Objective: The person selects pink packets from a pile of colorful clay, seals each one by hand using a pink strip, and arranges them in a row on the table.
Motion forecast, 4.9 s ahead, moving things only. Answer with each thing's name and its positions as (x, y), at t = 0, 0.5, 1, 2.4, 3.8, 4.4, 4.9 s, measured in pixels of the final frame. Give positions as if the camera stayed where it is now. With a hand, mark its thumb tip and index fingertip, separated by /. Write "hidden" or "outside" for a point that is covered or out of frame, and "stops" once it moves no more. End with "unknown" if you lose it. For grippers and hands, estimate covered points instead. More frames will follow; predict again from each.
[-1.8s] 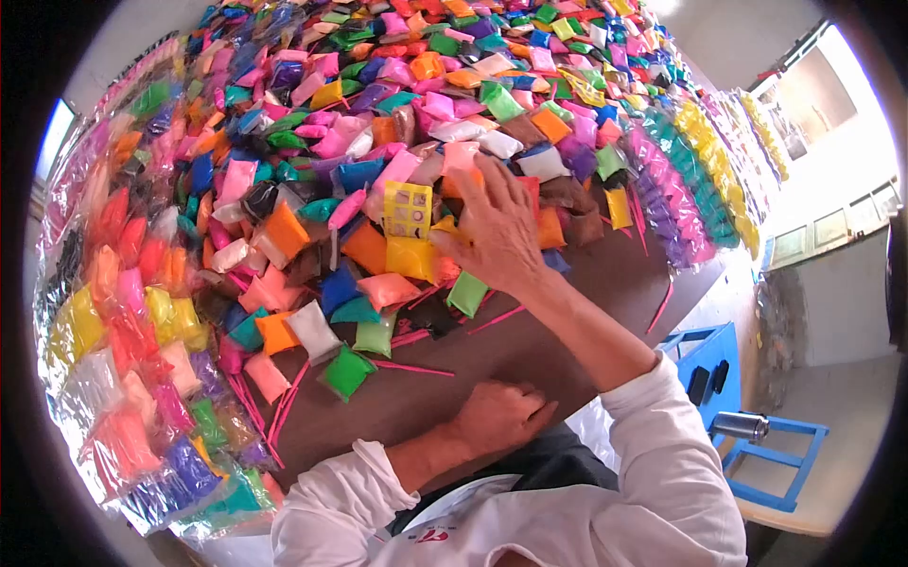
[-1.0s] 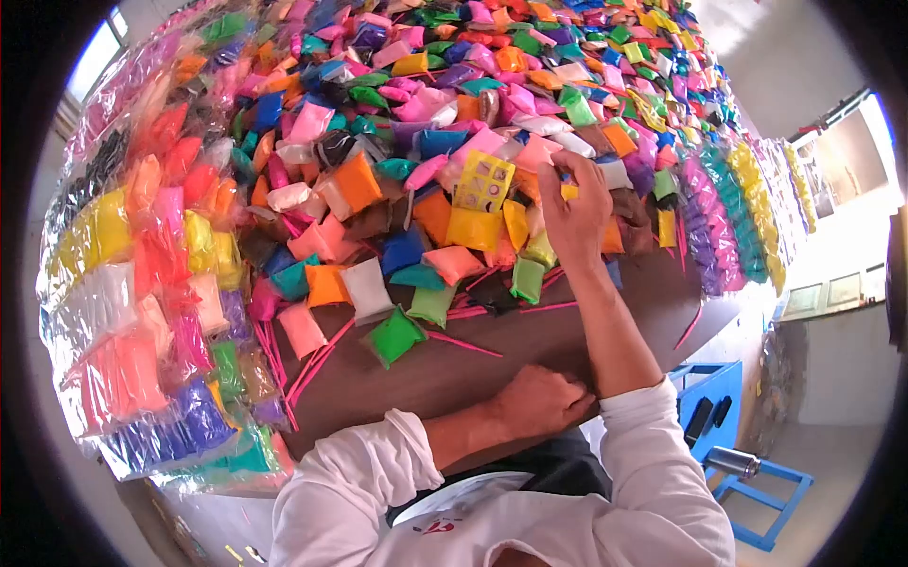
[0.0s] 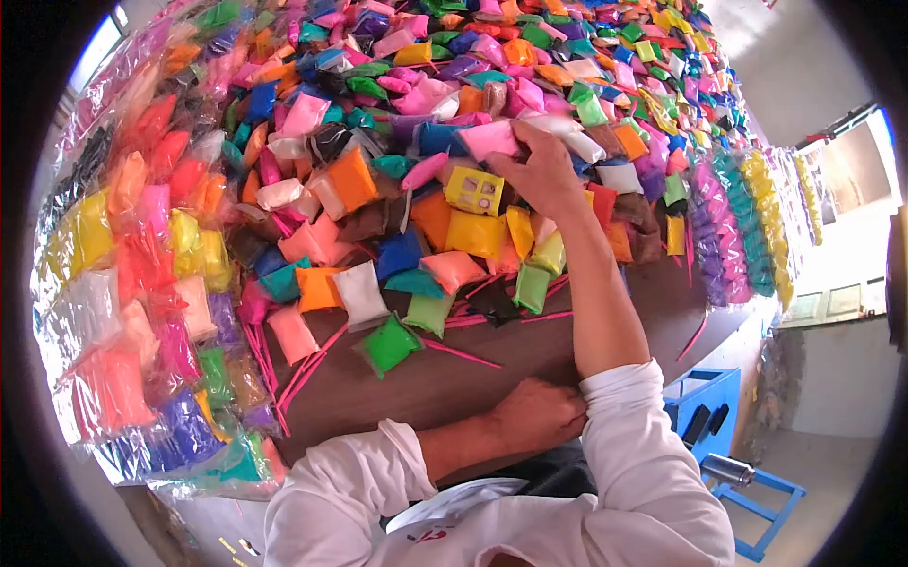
light pink clay packet: (490, 139) (559, 84) (618, 278) (557, 388) (567, 386) (556, 387) (339, 434)
left hand: (582, 421)/(567, 415) (591, 413)/(567, 410) (543, 370)/(547, 398) (568, 413)/(561, 395) (564, 416)/(550, 404) (552, 419)/(539, 413) (555, 431)/(537, 436)
right hand: (488, 156)/(503, 125) (574, 97)/(558, 100) (619, 291)/(631, 255) (575, 383)/(563, 375) (569, 381)/(552, 376) (570, 380)/(555, 357) (341, 439)/(333, 414)

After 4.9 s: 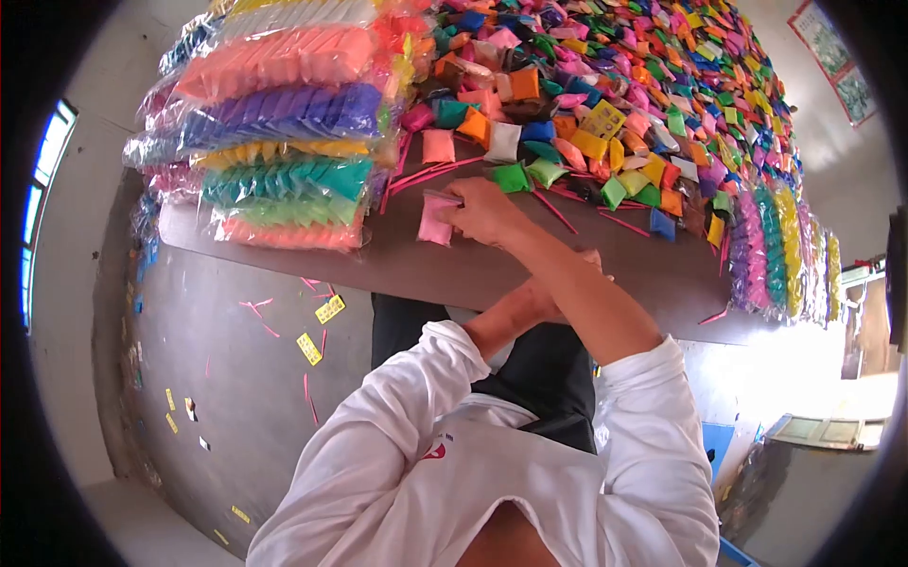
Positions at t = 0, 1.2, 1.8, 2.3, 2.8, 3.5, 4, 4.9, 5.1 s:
light pink clay packet: (437, 218) (401, 216) stops
salmon pink clay packet: (732, 187) (732, 187) (732, 187) (732, 187) (732, 187) (732, 187) (724, 178) (721, 175) (656, 214)
left hand: (608, 283)/(593, 284) (609, 283)/(592, 281) (608, 296)/(601, 292) (608, 295)/(603, 292) (605, 292)/(600, 287) (605, 280)/(602, 275) (605, 278)/(602, 274) (610, 268)/(597, 269) (606, 256)/(588, 267)
right hand: (442, 216)/(442, 202) (410, 222)/(413, 221) (443, 210)/(443, 211) (457, 206)/(458, 207) (573, 177)/(574, 167) (724, 190)/(728, 187) (730, 183)/(730, 183) (729, 176)/(722, 167) (660, 215)/(654, 207)

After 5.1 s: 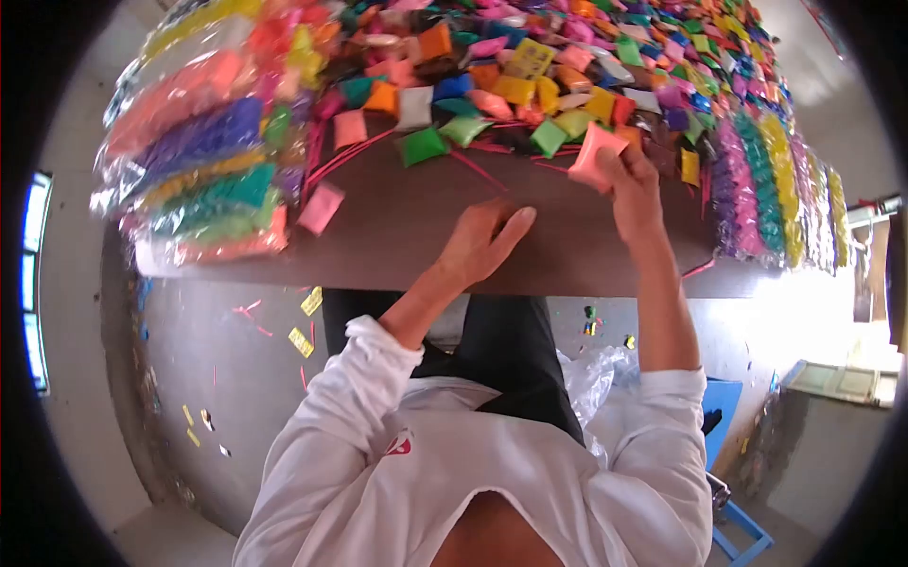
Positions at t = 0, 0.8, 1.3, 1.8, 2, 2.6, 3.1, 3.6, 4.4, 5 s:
light pink clay packet: (321, 207) (321, 207) (321, 207) (321, 207) (321, 207) (321, 207) (321, 207) (321, 207) (321, 207) (334, 192)
salmon pink clay packet: (597, 156) (506, 204) (519, 199) (524, 204) (520, 209) (538, 188) (631, 86) stops
left hand: (530, 214)/(516, 229) (484, 185)/(508, 213) (514, 207)/(519, 218) (523, 222)/(521, 227) (522, 219)/(520, 229) (522, 218)/(511, 236) (532, 229)/(502, 240) (532, 233)/(509, 243) (527, 244)/(528, 232) (531, 271)/(534, 238)
right hand: (601, 156)/(595, 147) (518, 203)/(506, 193) (537, 197)/(528, 181) (536, 198)/(526, 184) (532, 198)/(521, 187) (546, 184)/(538, 180) (653, 85)/(654, 86) (590, 69)/(595, 59) (340, 201)/(332, 163) (339, 194)/(332, 172)

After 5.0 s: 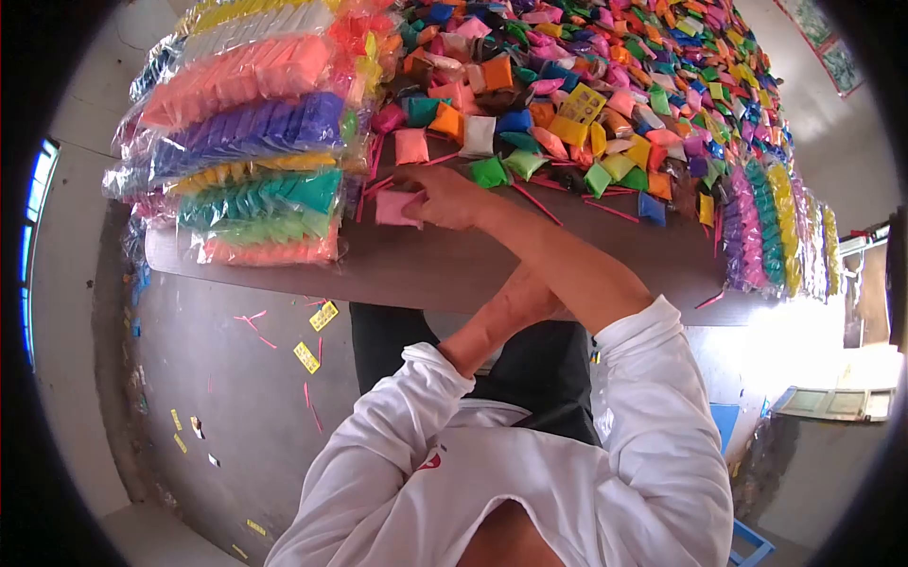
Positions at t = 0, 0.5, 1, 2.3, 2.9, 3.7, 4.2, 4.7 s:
light pink clay packet: (397, 208) (627, 78) hidden hidden hidden hidden hidden hidden
bright pink clay packet: hidden hidden hidden (569, 224) (581, 233) (567, 228) (578, 249) (580, 258)
left hand: (584, 299)/(588, 270) (588, 280)/(572, 277) (589, 277)/(576, 273) (575, 243)/(569, 261) (578, 254)/(566, 267) (575, 249)/(573, 263) (587, 258)/(581, 264) (551, 220)/(572, 249)
right hand: (406, 211)/(397, 188) (627, 88)/(622, 94) (658, 83)/(654, 77) (583, 218)/(575, 215) (592, 240)/(579, 238) (576, 226)/(570, 220) (601, 245)/(591, 235) (605, 251)/(603, 241)

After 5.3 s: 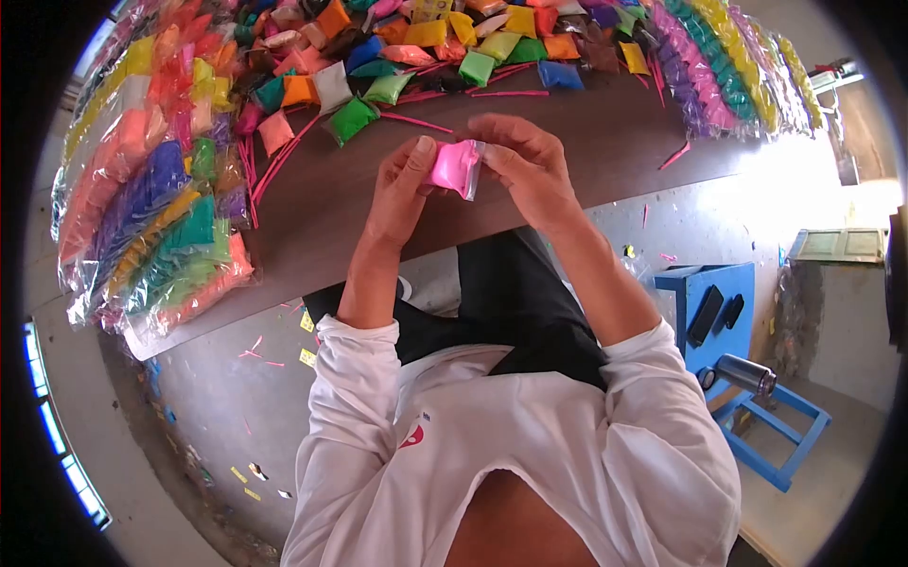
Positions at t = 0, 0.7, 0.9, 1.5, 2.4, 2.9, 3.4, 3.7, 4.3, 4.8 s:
bright pink clay packet: (454, 167) (458, 164) (459, 164) (461, 163) (458, 162) (456, 162) (444, 150) stops
left hand: (420, 138)/(448, 149) (429, 137)/(452, 155) (429, 137)/(450, 153) (432, 138)/(453, 153) (432, 137)/(452, 154) (435, 138)/(452, 155) (449, 144)/(459, 149) stops
right hand: (486, 147)/(473, 126) (490, 167)/(475, 163) (489, 168)/(476, 163) (499, 161)/(481, 155) (484, 170)/(476, 161) (476, 177)/(474, 164) (482, 144)/(471, 139) stops

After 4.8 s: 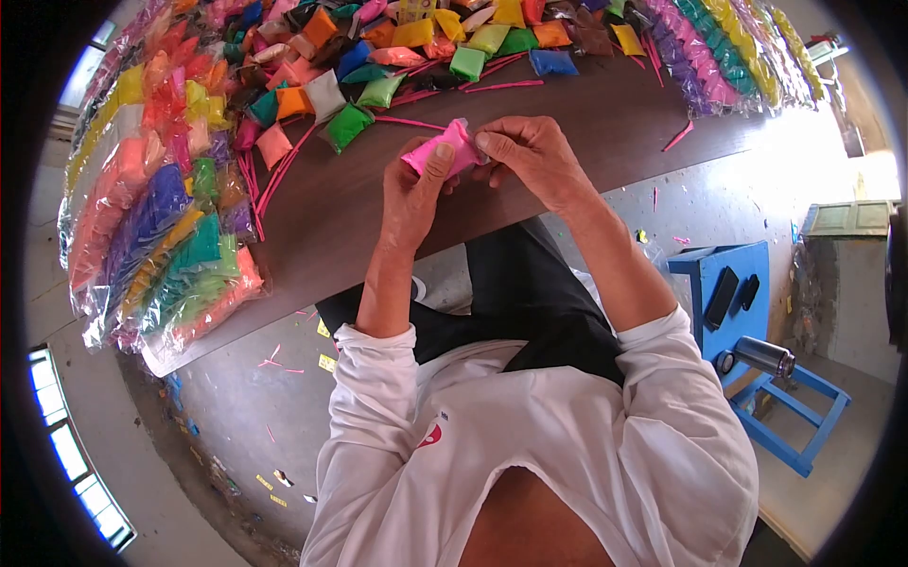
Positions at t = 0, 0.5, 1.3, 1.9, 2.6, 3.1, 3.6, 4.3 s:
left hand: (447, 145)/(454, 150) (451, 146)/(458, 153) (445, 145)/(456, 152) (446, 142)/(458, 156) (444, 142)/(459, 157) (435, 141)/(453, 162) (445, 144)/(458, 168) (455, 149)/(462, 160)
right hand: (479, 137)/(470, 141) (480, 145)/(470, 129) (474, 140)/(464, 119) (474, 135)/(461, 121) (467, 134)/(457, 124) (576, 143)/(572, 133) (547, 140)/(544, 133) (482, 139)/(474, 132)

